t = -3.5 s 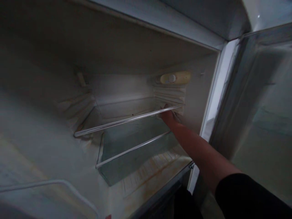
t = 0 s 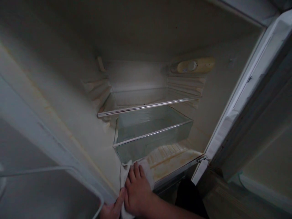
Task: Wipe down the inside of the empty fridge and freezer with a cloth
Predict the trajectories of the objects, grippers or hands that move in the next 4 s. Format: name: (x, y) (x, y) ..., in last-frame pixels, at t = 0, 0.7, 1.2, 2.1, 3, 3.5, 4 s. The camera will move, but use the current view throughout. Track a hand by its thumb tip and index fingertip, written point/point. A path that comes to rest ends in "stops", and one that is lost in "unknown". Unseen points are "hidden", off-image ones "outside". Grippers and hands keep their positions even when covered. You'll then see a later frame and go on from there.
white cloth: (136, 179) (168, 159) (148, 175) (110, 146) (164, 154) (160, 158) (172, 189)
clear greenish crisper drawer: (151, 138) (151, 138) (151, 138) (151, 138) (151, 138) (160, 135) (169, 163)
right hand: (120, 195)/(125, 172) (168, 158)/(167, 148) (143, 182)/(143, 163) (105, 164)/(96, 149) (170, 143)/(164, 143) (164, 144)/(160, 145) (176, 170)/(174, 173)

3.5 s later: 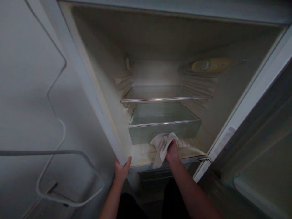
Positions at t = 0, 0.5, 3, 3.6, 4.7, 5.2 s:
white cloth: (162, 145) (166, 170) (161, 140) (143, 156) (139, 159) (183, 149)
clear greenish crisper drawer: (163, 125) (165, 146) (158, 152) (160, 154) (159, 158) (160, 159)
left hand: (130, 156)/(125, 155) (128, 166)/(112, 158) (131, 180)/(128, 179) (131, 180)/(128, 180) stops
right hand: (169, 135)/(165, 135) (174, 157)/(171, 159) (164, 149)/(162, 133) (147, 164)/(143, 144) (138, 179)/(131, 169) (191, 163)/(175, 142)

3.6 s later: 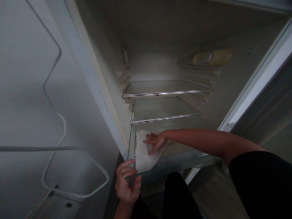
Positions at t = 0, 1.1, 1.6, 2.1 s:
white cloth: (146, 151) (142, 155) (184, 142) hidden
right hand: (152, 159)/(144, 140) (143, 174)/(134, 165) (193, 155)/(176, 137) unknown

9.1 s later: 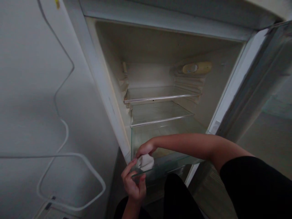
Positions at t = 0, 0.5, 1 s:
white cloth: hidden (139, 141) (137, 167)

